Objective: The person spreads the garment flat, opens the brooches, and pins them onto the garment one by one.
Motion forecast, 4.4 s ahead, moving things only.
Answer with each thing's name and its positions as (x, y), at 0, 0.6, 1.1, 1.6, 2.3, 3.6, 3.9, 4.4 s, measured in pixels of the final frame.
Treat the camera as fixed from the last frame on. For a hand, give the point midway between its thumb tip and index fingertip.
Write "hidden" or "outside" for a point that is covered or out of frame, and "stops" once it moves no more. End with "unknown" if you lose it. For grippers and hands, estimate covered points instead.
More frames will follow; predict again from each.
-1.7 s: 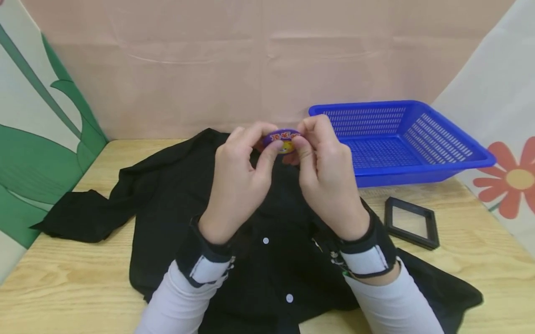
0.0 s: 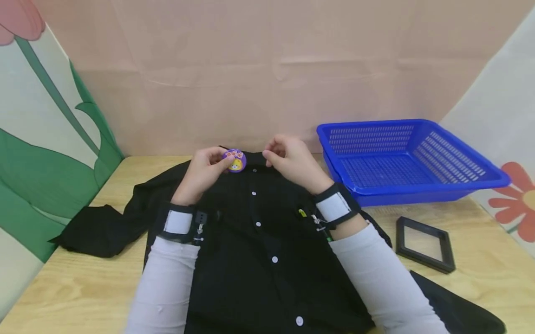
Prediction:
round purple and yellow brooch: (235, 161) (222, 171) (221, 179) (223, 184) (230, 183) (236, 186) stops
left hand: (248, 158) (234, 170) (233, 178) (236, 182) (241, 183) (247, 185) stops
right hand: (277, 155) (253, 182) (252, 190) (256, 191) (253, 183) stops

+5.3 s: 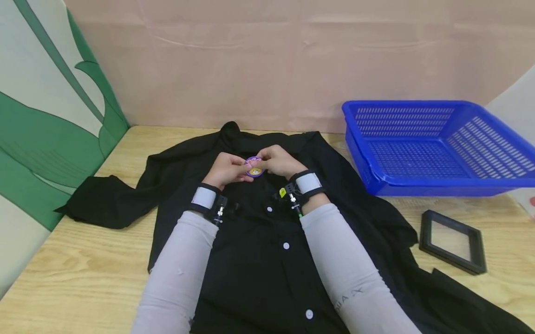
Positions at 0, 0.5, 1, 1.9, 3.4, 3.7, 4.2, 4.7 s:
left hand: (266, 166) (266, 167) (267, 168) (267, 168) (261, 148) (266, 134) (273, 141) (271, 146)
right hand: (266, 165) (268, 165) (269, 167) (269, 167) (302, 130) (309, 125) (294, 141) (295, 149)

